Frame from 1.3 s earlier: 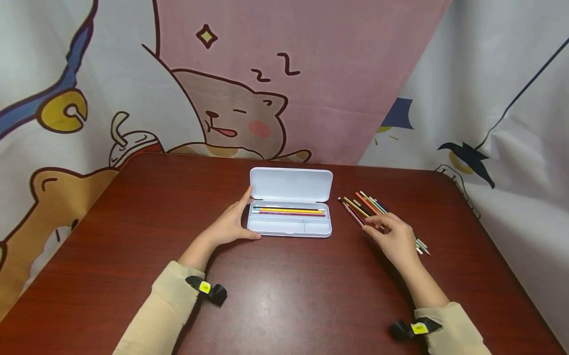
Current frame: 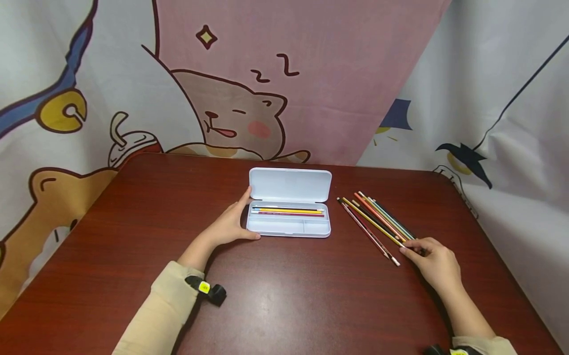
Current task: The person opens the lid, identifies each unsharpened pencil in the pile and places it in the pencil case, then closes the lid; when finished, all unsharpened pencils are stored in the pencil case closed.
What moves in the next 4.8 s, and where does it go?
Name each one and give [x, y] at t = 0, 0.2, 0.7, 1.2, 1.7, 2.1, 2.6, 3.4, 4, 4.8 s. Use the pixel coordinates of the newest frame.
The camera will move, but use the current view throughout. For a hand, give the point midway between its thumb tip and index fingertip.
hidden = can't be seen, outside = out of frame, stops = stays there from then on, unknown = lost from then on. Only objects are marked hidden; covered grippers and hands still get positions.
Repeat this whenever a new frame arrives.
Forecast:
yellow unsharpened pencil: [373, 223] [374, 223] [374, 222] [371, 218] [342, 216] [317, 213] [298, 211] [288, 210] [286, 214] [287, 215]
right hand: [411, 249] [411, 249] [416, 244] [415, 239] [384, 230] [361, 223] [341, 216] [329, 213] [327, 215] [346, 217]

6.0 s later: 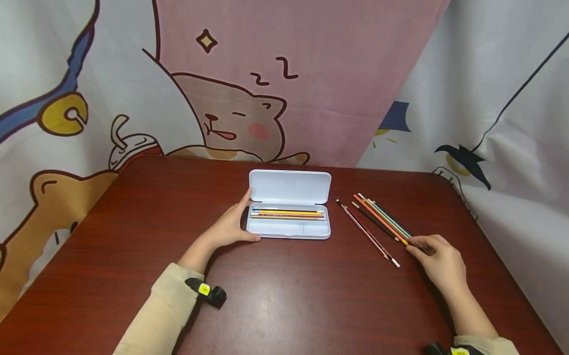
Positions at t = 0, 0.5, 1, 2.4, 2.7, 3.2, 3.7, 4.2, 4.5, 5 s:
orange pencil with yellow end: [380, 220] [381, 220] [380, 219] [341, 214] [323, 212] [303, 212] [292, 212] [288, 215] stops
right hand: [416, 245] [414, 246] [415, 245] [383, 227] [364, 222] [342, 217] [332, 215] stops

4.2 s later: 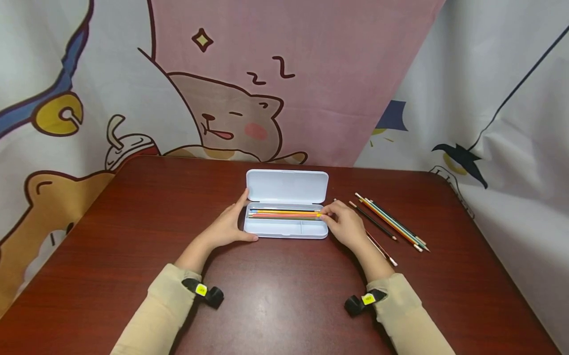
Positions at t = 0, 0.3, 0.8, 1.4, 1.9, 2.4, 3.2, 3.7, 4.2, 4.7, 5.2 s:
yellow pencil with white eraser: [388, 220] [388, 220] [388, 220] [388, 220] [388, 220] [388, 220] [388, 220] [388, 221] [389, 221] [392, 219] [369, 216]
right hand: [327, 216] [326, 216] [328, 217] [353, 228] [387, 238] [416, 242] [434, 234] [429, 243] [425, 247] [433, 241] [410, 233]

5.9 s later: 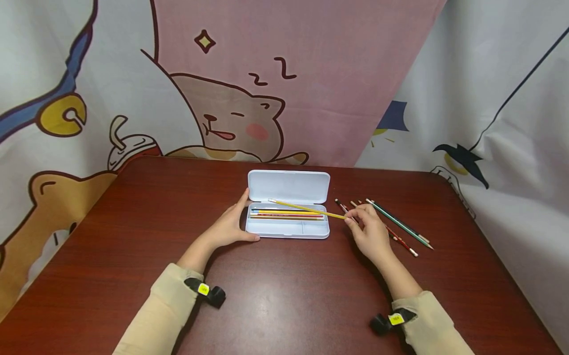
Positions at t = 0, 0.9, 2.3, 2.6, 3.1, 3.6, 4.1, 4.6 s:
white hinged pencil case: [289, 204] [289, 204] [289, 204] [289, 204] [289, 205] [289, 207] [287, 216] [288, 218]
yellow pencil with white eraser: [312, 210] [288, 209] [288, 211] [287, 213] [287, 213] [287, 213] [287, 213] hidden
right hand: [353, 219] [328, 213] [329, 212] [330, 195] [321, 173] [319, 183] [322, 210] [322, 233]

